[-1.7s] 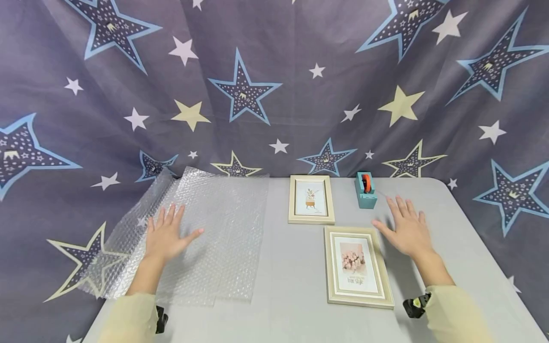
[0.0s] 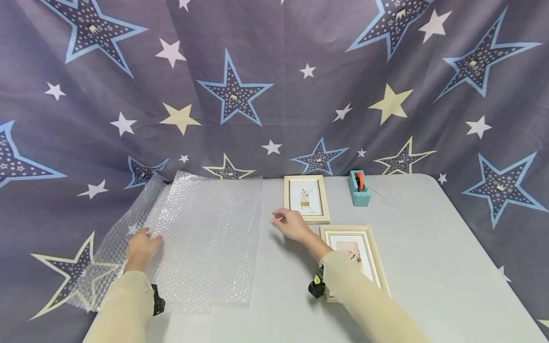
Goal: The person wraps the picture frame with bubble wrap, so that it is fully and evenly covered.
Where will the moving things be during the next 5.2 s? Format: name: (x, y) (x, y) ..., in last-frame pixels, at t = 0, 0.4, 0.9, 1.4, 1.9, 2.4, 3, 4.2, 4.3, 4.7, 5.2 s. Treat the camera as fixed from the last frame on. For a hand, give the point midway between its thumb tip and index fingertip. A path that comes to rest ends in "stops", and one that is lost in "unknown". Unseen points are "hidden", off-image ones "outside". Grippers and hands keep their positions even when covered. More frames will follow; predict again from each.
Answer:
clear bubble wrap sheet: (204, 240) (206, 239) (207, 237) (206, 238) (213, 234) (221, 228) (222, 230) stops
left hand: (149, 232) (152, 233) (152, 234) (150, 234) (156, 223) (168, 205) (170, 207) (177, 207) (184, 209) (229, 212) (284, 226)
right hand: (266, 216) (256, 218) (253, 218) (251, 222) (259, 231) (265, 237) (263, 236) (282, 224) (289, 222) (324, 218) (363, 228)

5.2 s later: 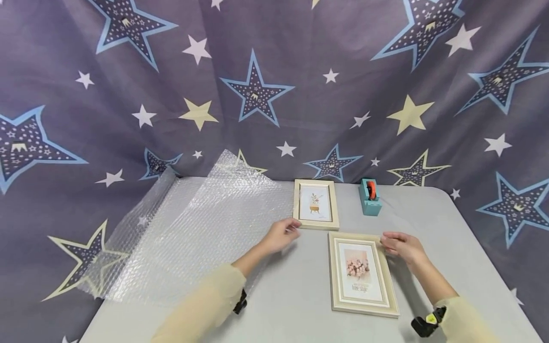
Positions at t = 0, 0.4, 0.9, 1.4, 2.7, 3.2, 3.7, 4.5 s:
large cream picture frame with pink flower photo: (360, 272) (360, 272) (360, 272) (358, 261) (342, 253) (328, 249) (312, 244) (285, 239)
left hand: (294, 228) (320, 242) (325, 245) (325, 233) (309, 229) (294, 227) (278, 224) (251, 221)
right hand: (374, 236) (377, 247) (378, 251) (378, 241) (360, 236) (348, 232) (332, 227) (305, 221)

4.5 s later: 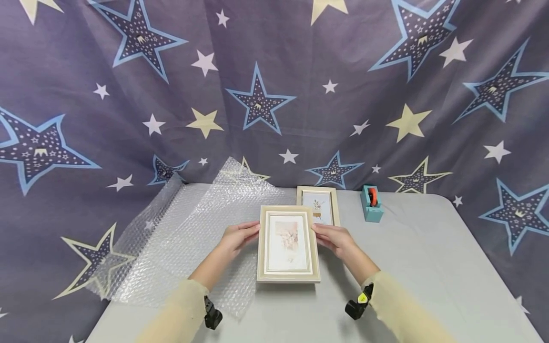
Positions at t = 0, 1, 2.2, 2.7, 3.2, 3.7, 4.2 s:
large cream picture frame with pink flower photo: (287, 243) (231, 229) (234, 233) stops
left hand: (254, 225) (202, 214) (205, 223) stops
right hand: (307, 226) (253, 211) (250, 219) (250, 221) stops

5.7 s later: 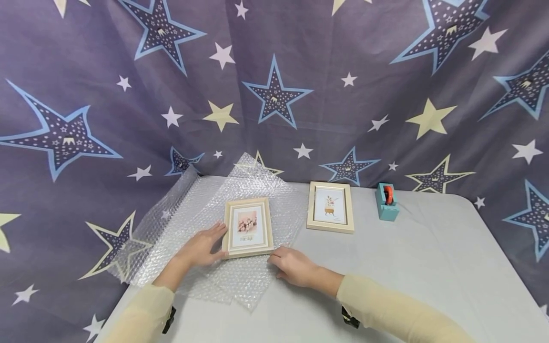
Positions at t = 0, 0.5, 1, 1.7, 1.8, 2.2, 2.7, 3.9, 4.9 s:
left hand: (223, 239) (224, 240) (225, 240) (225, 238) (225, 238) (225, 237) (223, 226) (227, 234) (226, 234)
right hand: (268, 268) (263, 275) (262, 276) (263, 276) (262, 275) (259, 266) (259, 243) (262, 228) (255, 238)

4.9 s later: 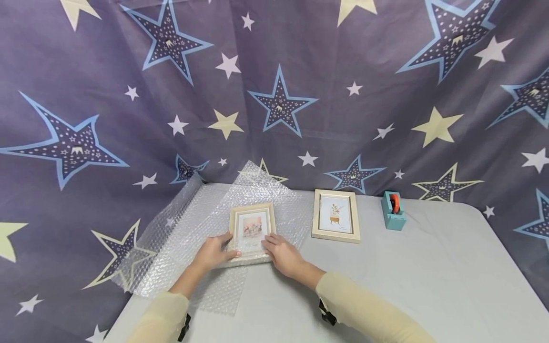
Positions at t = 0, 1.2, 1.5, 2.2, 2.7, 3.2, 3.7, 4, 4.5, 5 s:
left hand: (231, 242) (232, 241) (232, 238) (222, 192) (227, 193) (243, 184) (246, 191) (249, 214) (246, 236) (246, 243)

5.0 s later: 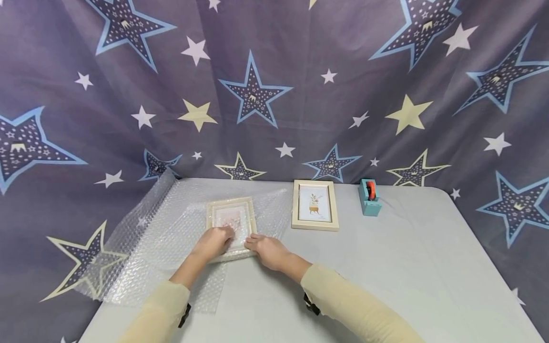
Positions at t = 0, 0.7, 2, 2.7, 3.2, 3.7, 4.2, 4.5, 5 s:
left hand: (225, 239) (228, 240) (228, 239) (229, 238) (229, 239) (228, 240) (227, 228) stops
right hand: (244, 247) (244, 247) (274, 226) (268, 217) (247, 217) (232, 234) (236, 239) (236, 238) (247, 227)

